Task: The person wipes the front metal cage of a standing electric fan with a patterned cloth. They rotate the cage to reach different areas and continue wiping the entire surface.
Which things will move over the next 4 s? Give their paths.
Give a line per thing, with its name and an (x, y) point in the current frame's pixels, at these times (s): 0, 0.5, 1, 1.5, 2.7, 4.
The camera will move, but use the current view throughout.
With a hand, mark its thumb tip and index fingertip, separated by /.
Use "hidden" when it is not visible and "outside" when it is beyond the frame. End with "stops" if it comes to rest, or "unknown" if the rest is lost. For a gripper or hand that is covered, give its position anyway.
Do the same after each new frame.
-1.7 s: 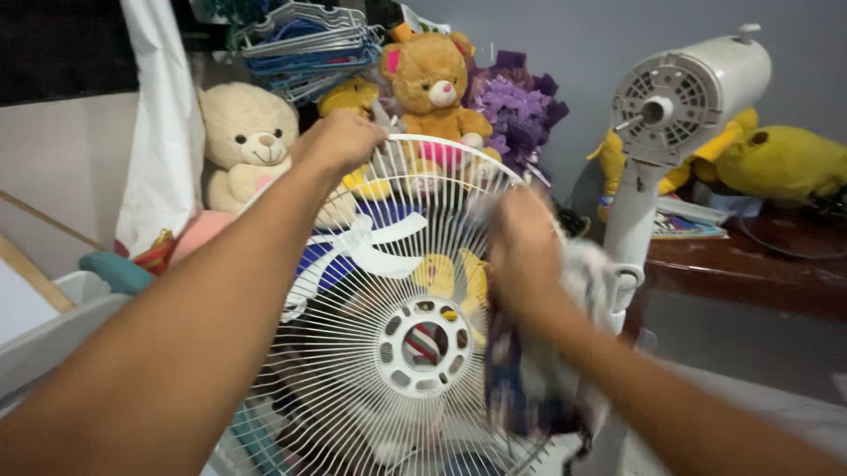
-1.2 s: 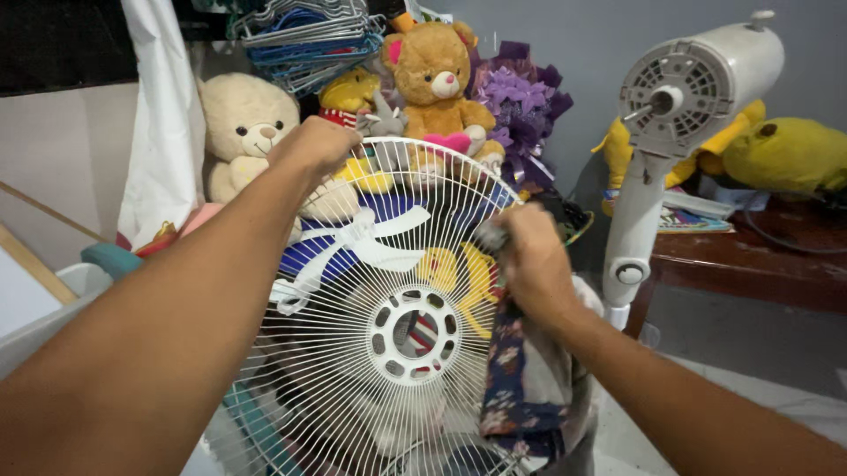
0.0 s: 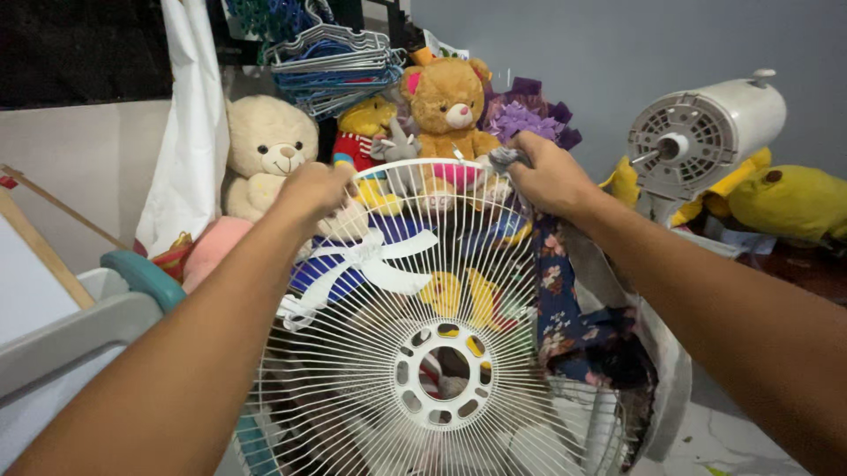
white wire fan cage: (437, 360) (410, 364) (425, 369) (423, 374) (421, 371) (405, 367)
gray and navy floral cloth: (596, 317) (554, 324) (533, 302) (525, 311) (537, 335) (552, 384)
left hand: (350, 168)/(349, 194) (375, 170)/(361, 186) (392, 164)/(379, 180) (384, 170)/(378, 184) (389, 174)/(373, 185) (363, 177)/(347, 191)
right hand: (515, 167)/(510, 154) (420, 271)/(421, 270) (440, 173)/(440, 152) (426, 176)/(413, 164) (501, 193)/(488, 174) (437, 348)/(433, 333)

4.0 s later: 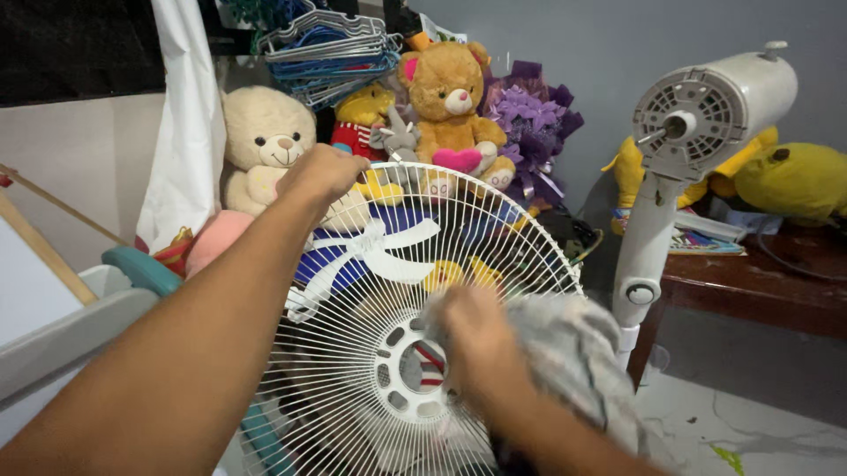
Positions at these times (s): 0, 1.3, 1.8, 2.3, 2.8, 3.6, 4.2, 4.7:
white wire fan cage: (413, 354) (461, 336) (440, 343) (429, 340) (432, 349) (431, 343) stops
gray and navy floral cloth: (562, 370) (620, 279) (593, 281) (580, 322) (562, 289) (525, 327) (545, 412) (555, 414)
left hand: (367, 163)/(352, 178) (339, 164)/(337, 188) (438, 130)/(431, 141) (417, 141)/(410, 156) (416, 143)/(420, 146) (417, 149)/(416, 150) stops
right hand: (445, 335)/(441, 320) (536, 141)/(529, 132) (494, 133)/(499, 104) (476, 297)/(452, 254) (496, 146)/(486, 129) (495, 180)/(483, 162) (475, 312)/(458, 281) (492, 313)/(489, 292)

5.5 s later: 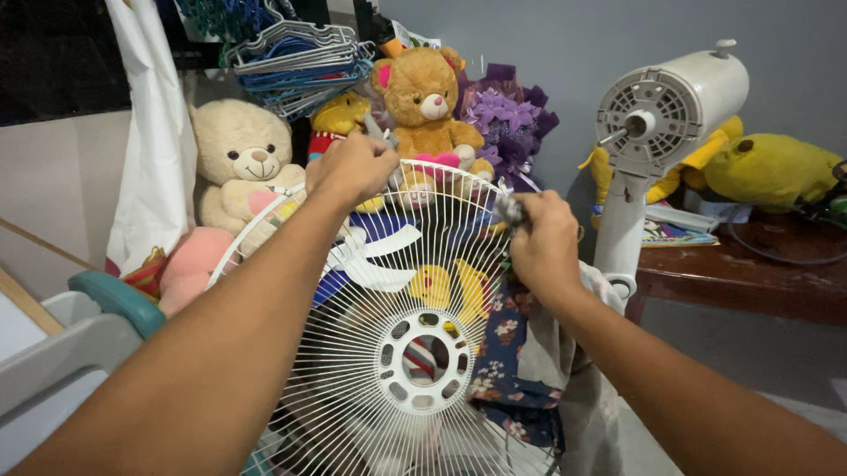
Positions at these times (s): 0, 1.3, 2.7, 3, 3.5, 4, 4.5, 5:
white wire fan cage: (414, 349) (417, 354) (409, 354) (400, 349) (444, 349) (435, 349) (436, 346) (438, 354)
gray and navy floral cloth: (543, 354) (618, 386) (576, 402) (573, 382) (612, 332) (579, 323) (537, 330) (529, 304)
left hand: (389, 161)/(391, 163) (406, 165)/(404, 160) (376, 154)/(354, 163) (353, 141)/(341, 161) (313, 187)/(313, 208) (385, 157)/(381, 170) (390, 159)/(383, 172) (394, 161)/(386, 170)
right hand: (524, 222)/(508, 197) (584, 261)/(577, 251) (563, 261)/(564, 248) (549, 240)/(547, 223) (546, 193)/(536, 174) (505, 190)/(497, 169) (481, 184)/(470, 168) (478, 161)/(464, 139)

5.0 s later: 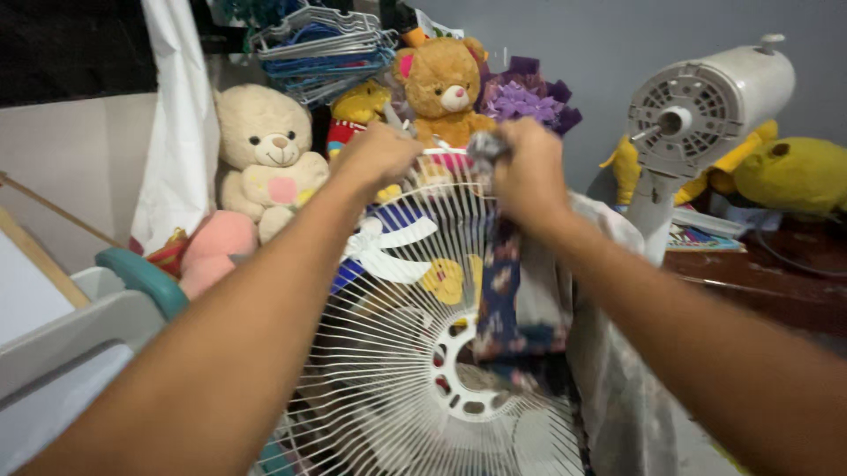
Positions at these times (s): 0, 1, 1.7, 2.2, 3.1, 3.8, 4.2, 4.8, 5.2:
white wire fan cage: (457, 352) (454, 353) (462, 355) (471, 357) (458, 341) (449, 343) stops
gray and navy floral cloth: (556, 304) (562, 290) (546, 277) (555, 272) (580, 368) (558, 343) (567, 360) (557, 396) (566, 390)
left hand: (419, 151)/(409, 159) (412, 153)/(406, 161) (407, 101)/(395, 136) (425, 85)/(410, 125) (430, 149)/(409, 166) (411, 153)/(393, 168) (407, 151)/(392, 166) (400, 152)/(383, 170) (396, 154)/(379, 173)
right hand: (509, 153)/(495, 130) (503, 155)/(482, 137) (456, 143)/(438, 120) (477, 138)/(452, 119) (514, 280)/(494, 244) (532, 207)/(522, 183) (536, 213)/(538, 198) (485, 296)/(467, 264) (478, 322)/(465, 297)

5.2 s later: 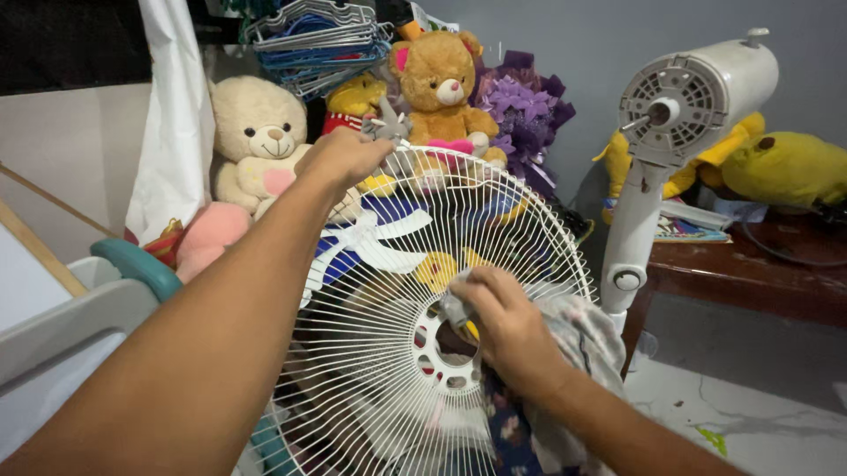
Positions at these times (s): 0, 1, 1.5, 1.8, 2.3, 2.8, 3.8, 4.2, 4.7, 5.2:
white wire fan cage: (439, 331) (442, 332) (438, 334) (449, 335) (444, 336) (444, 338) (432, 336) (443, 316) (451, 325) (461, 323)
gray and navy floral cloth: (556, 377) (564, 359) (575, 369) (576, 354) (587, 352) (579, 368) (570, 364) (592, 345) (570, 325) (569, 337)
left hand: (390, 149)/(374, 168) (397, 151)/(380, 170) (399, 152)/(379, 166) (410, 151)/(395, 165) (402, 141)/(386, 161) (402, 146)/(386, 167) (383, 142)/(370, 165) (349, 129)/(343, 155) (329, 171)/(325, 187) (412, 129)/(402, 139)
right hand: (471, 312)/(457, 287) (545, 218)/(547, 204) (545, 232)/(547, 229) (531, 209)/(534, 196) (549, 202)/(548, 187) (549, 228)/(543, 208) (537, 228)/(533, 203) (565, 179)/(566, 179) (515, 175)/(497, 154) (512, 182)/(497, 153)

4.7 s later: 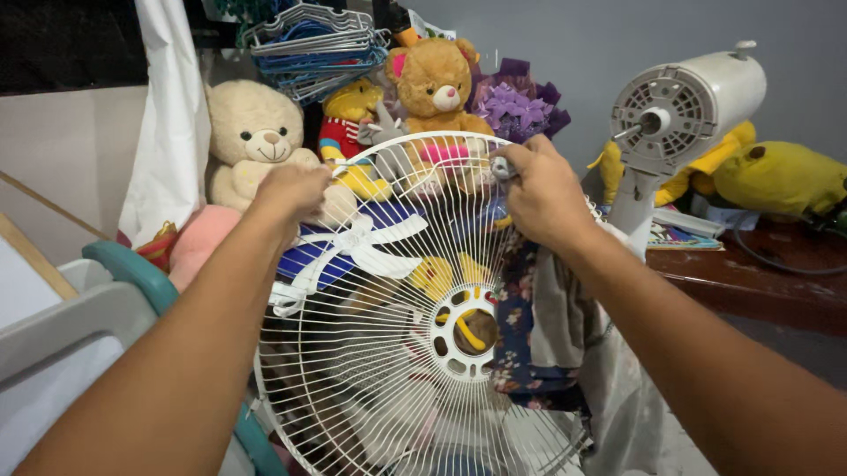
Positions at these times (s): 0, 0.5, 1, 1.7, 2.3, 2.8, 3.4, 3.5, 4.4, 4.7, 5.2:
gray and navy floral cloth: (566, 324) (566, 335) (517, 326) (528, 342) (522, 338) (535, 350) (527, 352) (521, 351) (513, 342) (526, 348) (515, 340)
left hand: (331, 168)/(327, 184) (415, 129)/(404, 138) (427, 132)/(421, 140) (419, 134)/(413, 143) (405, 133)/(398, 137) (407, 132)/(399, 129) (416, 133)/(408, 133) (416, 134)/(411, 140) (418, 131)/(413, 136) stops
right hand: (516, 176)/(498, 155) (513, 183)/(498, 154) (469, 176)/(458, 158) (516, 192)/(507, 171) (507, 186)/(495, 163) (514, 204)/(509, 195) (515, 206)/(512, 178) (517, 203)/(515, 189) (497, 192)/(473, 160) (517, 211)/(499, 178) (496, 184)/(475, 163)

